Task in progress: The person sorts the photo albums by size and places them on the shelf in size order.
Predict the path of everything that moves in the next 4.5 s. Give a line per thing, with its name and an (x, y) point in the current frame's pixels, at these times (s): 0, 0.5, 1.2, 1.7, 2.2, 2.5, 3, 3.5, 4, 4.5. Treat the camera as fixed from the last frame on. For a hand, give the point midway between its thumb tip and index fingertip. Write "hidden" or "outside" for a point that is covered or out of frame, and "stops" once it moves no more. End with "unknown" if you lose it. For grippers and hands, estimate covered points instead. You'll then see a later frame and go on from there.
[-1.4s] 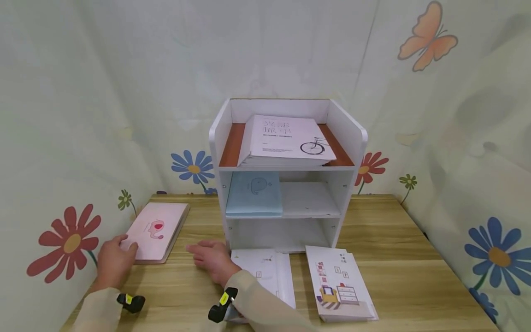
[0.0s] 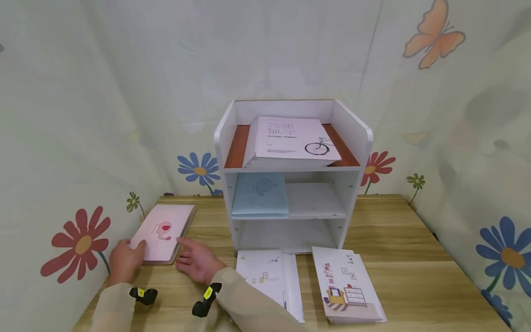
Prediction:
right hand: (177, 242) (176, 238) (170, 238) (167, 241) (170, 236) (169, 237) (170, 236) (175, 233) stops

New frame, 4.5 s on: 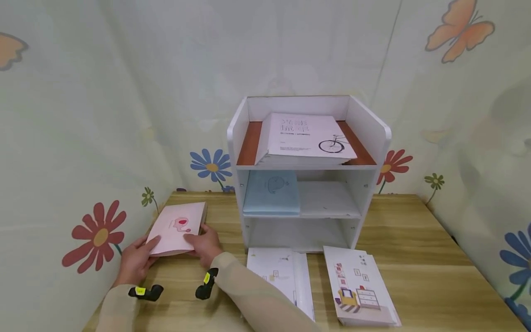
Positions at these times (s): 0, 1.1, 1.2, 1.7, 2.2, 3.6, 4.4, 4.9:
stack of pink elephant albums: (177, 229) (175, 228) (175, 228) (177, 228) (182, 230) (187, 243) (189, 249) (191, 254)
left hand: (153, 233) (151, 233) (151, 233) (154, 233) (159, 236) (160, 248) (161, 253) (159, 256)
right hand: (189, 228) (190, 227) (190, 227) (193, 226) (198, 228) (204, 235) (207, 242) (210, 249)

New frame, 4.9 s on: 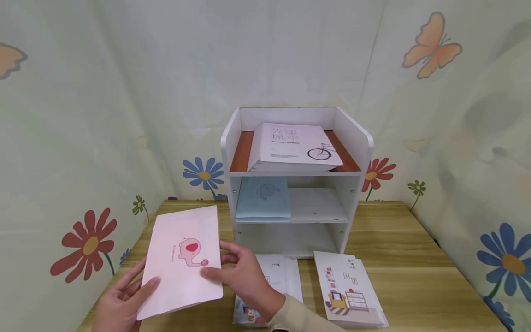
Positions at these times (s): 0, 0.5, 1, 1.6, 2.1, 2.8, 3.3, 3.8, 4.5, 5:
stack of pink elephant albums: (183, 259) (187, 264) (190, 267) (198, 270) (212, 267) (234, 264) (247, 262) (261, 259) (281, 253) (292, 246)
left hand: (151, 262) (154, 267) (158, 270) (163, 274) (179, 272) (201, 268) (215, 266) (228, 263) (249, 256) (260, 248)
right hand: (203, 254) (209, 255) (214, 259) (220, 263) (235, 261) (255, 257) (268, 255) (281, 254) (300, 251) (310, 246)

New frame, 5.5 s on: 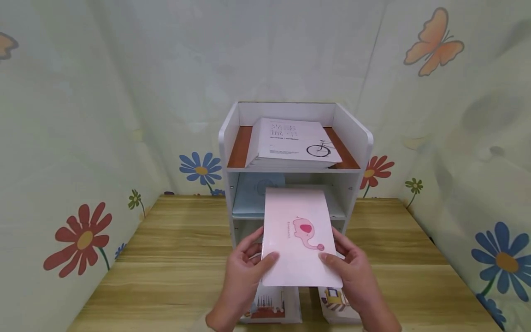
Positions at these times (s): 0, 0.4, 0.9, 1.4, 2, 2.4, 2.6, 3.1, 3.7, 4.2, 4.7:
stack of pink elephant albums: (300, 235) (306, 229) (314, 224) (319, 222) (323, 222) (324, 220) (323, 218) (322, 213) (322, 213) (320, 206) (320, 202)
left hand: (267, 237) (274, 231) (283, 226) (289, 224) (294, 225) (295, 223) (295, 220) (293, 213) (293, 224) (292, 216) (291, 214)
right hand: (317, 237) (323, 230) (331, 228) (337, 226) (341, 224) (342, 221) (342, 219) (341, 214) (344, 225) (339, 218) (339, 215)

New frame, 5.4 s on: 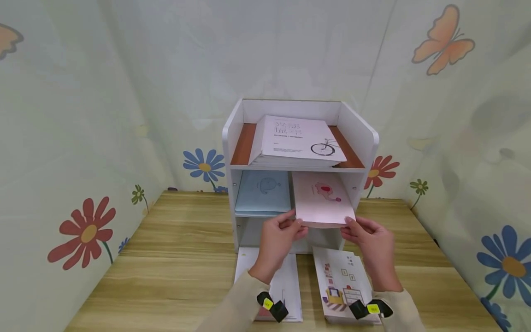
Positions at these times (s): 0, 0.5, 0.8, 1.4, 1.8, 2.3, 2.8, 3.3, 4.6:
left hand: (294, 214) (293, 211) (294, 213) (292, 210) (292, 209) (291, 210) (292, 209) (292, 211) (278, 238)
right hand: (341, 215) (340, 212) (340, 215) (338, 212) (337, 211) (337, 214) (336, 214) (336, 214) (307, 238)

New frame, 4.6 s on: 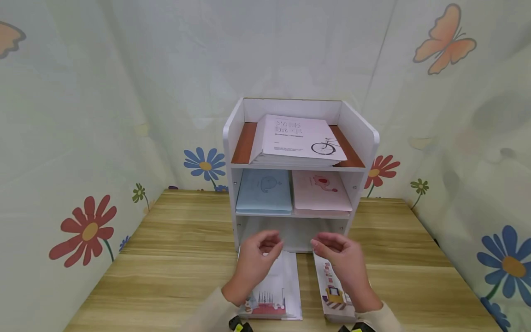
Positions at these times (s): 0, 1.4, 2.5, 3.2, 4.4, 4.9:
stack of white albums with tent picture: (269, 286) (269, 286) (263, 279) (259, 278) (260, 269) (261, 264)
left hand: (278, 237) (240, 265) (235, 277) stops
right hand: (307, 237) (290, 273) (286, 270) (285, 268) (283, 276) (283, 277)

